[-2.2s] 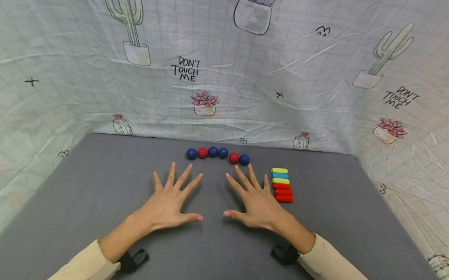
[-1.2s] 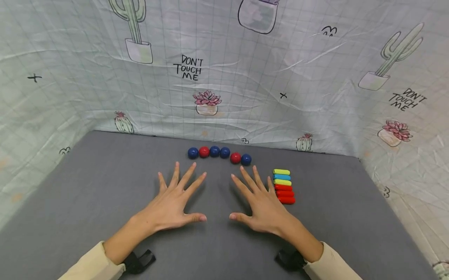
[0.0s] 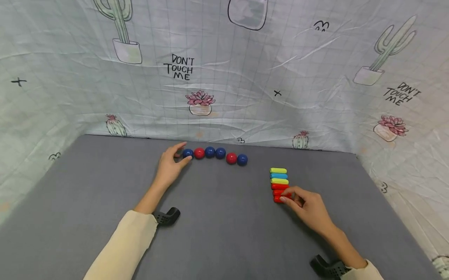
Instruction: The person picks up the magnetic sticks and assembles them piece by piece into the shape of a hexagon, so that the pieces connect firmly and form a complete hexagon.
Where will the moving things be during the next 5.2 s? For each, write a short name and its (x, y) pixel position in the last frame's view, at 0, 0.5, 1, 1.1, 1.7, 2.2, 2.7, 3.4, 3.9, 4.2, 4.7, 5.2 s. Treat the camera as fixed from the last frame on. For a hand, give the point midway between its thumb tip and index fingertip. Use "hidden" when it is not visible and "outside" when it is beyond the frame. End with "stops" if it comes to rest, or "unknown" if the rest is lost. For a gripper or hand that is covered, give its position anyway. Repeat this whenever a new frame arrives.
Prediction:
blue magnetic ball: (188, 154) (188, 155) (188, 159) (187, 159) (194, 160) (204, 176) (209, 193) (211, 198) (211, 200) (211, 200) (205, 205) (200, 207)
red magnetic stick: (282, 199) (282, 200) (283, 202) (283, 202) (273, 187) (255, 182) (238, 188) (229, 197) (228, 199) (228, 199) (222, 202) (216, 200)
left hand: (186, 150) (189, 154) (189, 158) (189, 157) (195, 159) (206, 176) (211, 193) (213, 198) (214, 200) (214, 200) stops
right hand: (282, 199) (286, 202) (285, 205) (285, 205) (274, 191) (255, 186) (238, 192) (229, 200) (229, 202) (228, 201) (225, 203) (224, 198)

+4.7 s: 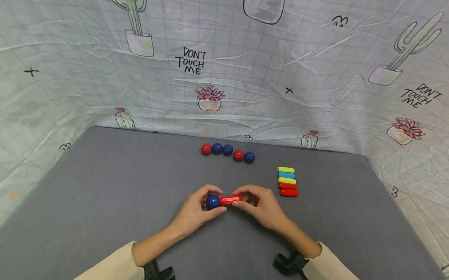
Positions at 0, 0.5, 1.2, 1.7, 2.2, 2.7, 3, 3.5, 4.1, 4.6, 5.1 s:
blue magnetic ball: (213, 202) (207, 203) (202, 199) (202, 199) (203, 199) (200, 197) (199, 198) (199, 197) (198, 197) (199, 201) (201, 205)
red magnetic stick: (231, 200) (225, 198) (221, 193) (219, 192) (220, 194) (216, 191) (215, 190) (214, 189) (213, 189) (214, 192) (215, 194)
blue magnetic ball: (249, 157) (249, 157) (249, 157) (249, 157) (250, 163) (249, 164) (243, 164) (233, 174) (229, 181) stops
left hand: (222, 202) (222, 200) (220, 194) (220, 195) (219, 195) (217, 193) (215, 192) (214, 191) (214, 191) (215, 193) (217, 195)
right hand: (233, 200) (231, 196) (247, 156) (245, 158) (246, 161) (245, 162) (241, 163) (233, 174) (228, 181) stops

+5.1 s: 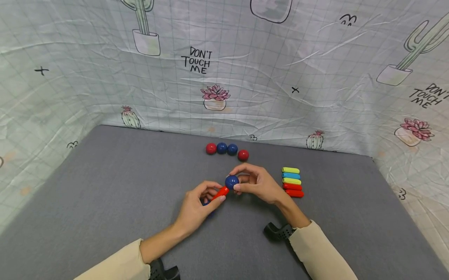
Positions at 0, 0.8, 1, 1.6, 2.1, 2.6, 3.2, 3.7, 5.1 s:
blue magnetic ball: (206, 204) (214, 221) (213, 223) (209, 223) stops
red magnetic stick: (220, 194) (219, 203) (218, 205) (212, 206) stops
blue magnetic ball: (232, 182) (223, 185) (221, 186) (216, 185) stops
red magnetic stick: (295, 194) (295, 194) (295, 194) (295, 194) (295, 194) (292, 193) (292, 194) (293, 195) (275, 189)
left hand: (222, 194) (218, 192) (219, 190) (218, 187) stops
right hand: (232, 182) (224, 182) (223, 184) (247, 181) (286, 185) (300, 192) (299, 194) (298, 197) (276, 191)

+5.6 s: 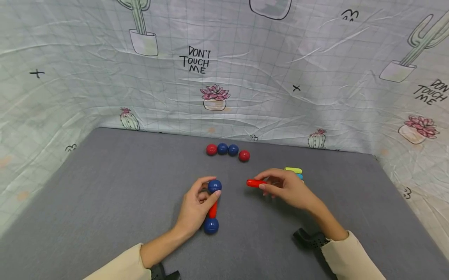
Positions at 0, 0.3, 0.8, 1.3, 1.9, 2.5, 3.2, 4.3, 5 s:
blue magnetic ball: (211, 226) (211, 225) (211, 226) (214, 227) (224, 232) (228, 233) (231, 231) (224, 237) (224, 234)
red magnetic stick: (213, 208) (213, 208) (213, 208) (215, 209) (217, 215) (218, 217) (219, 216) (215, 219) (214, 217)
blue magnetic ball: (215, 186) (214, 187) (215, 187) (214, 187) (207, 197) (205, 199) stops
red magnetic stick: (257, 184) (247, 184) (235, 184) (231, 185) (221, 185) (219, 187) stops
red magnetic ball: (244, 156) (244, 156) (244, 156) (244, 156) (244, 156) (244, 156) (244, 156) (243, 156) (234, 165)
right hand: (258, 185) (247, 184) (235, 185) (231, 184) (222, 181) (232, 165) (242, 154) (241, 155) (231, 163)

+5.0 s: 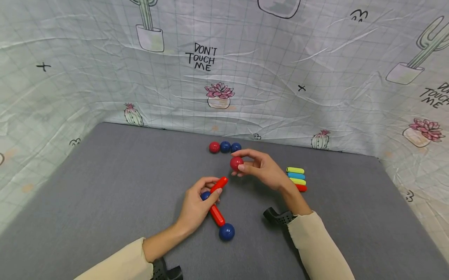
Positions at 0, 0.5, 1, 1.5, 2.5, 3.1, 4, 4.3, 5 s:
blue magnetic ball: (227, 232) (226, 230) (229, 233) (241, 233) (247, 230) stops
red magnetic stick: (217, 215) (216, 214) (218, 217) (225, 223) (229, 224) stops
blue magnetic ball: (206, 196) (205, 196) (205, 198) (210, 215) (212, 218) stops
red magnetic stick: (219, 185) (218, 185) (217, 186) (215, 199) stops
red magnetic ball: (237, 163) (231, 170) (227, 173) (220, 177) (217, 180) stops
red magnetic stick: (301, 188) (301, 188) (301, 188) (301, 188) (301, 188) (301, 188) (296, 190) (297, 191) (281, 178)
right hand: (235, 162) (229, 169) (227, 172) (221, 176) (271, 174) (294, 182) (300, 192) (298, 194) (281, 181)

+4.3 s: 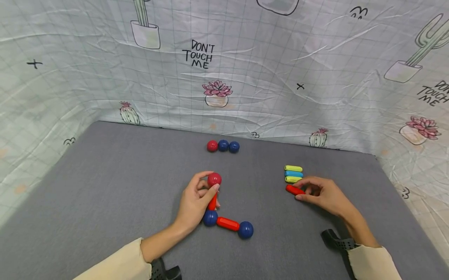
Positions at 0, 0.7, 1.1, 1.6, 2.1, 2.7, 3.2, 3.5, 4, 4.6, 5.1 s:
blue magnetic ball: (246, 229) (246, 230) (246, 230) (246, 230) (245, 230) (247, 228) (248, 224) stops
blue magnetic ball: (210, 218) (210, 218) (211, 218) (210, 218) (210, 217) (211, 219) (211, 223) (210, 226) stops
red magnetic stick: (213, 201) (213, 201) (213, 201) (213, 201) (213, 201) (213, 202) (210, 204) (207, 207) stops
red magnetic ball: (215, 180) (215, 180) (215, 180) (215, 180) (215, 179) (212, 181) (206, 183) (201, 186) (198, 187) stops
red magnetic stick: (295, 191) (280, 178) (260, 172) (241, 171) (232, 174) (228, 174) (222, 174) (217, 175) (212, 175) stops
right hand: (296, 193) (280, 180) (259, 173) (241, 172) (231, 174) (228, 173) (221, 173) (217, 173) (219, 168) (230, 149) (231, 156)

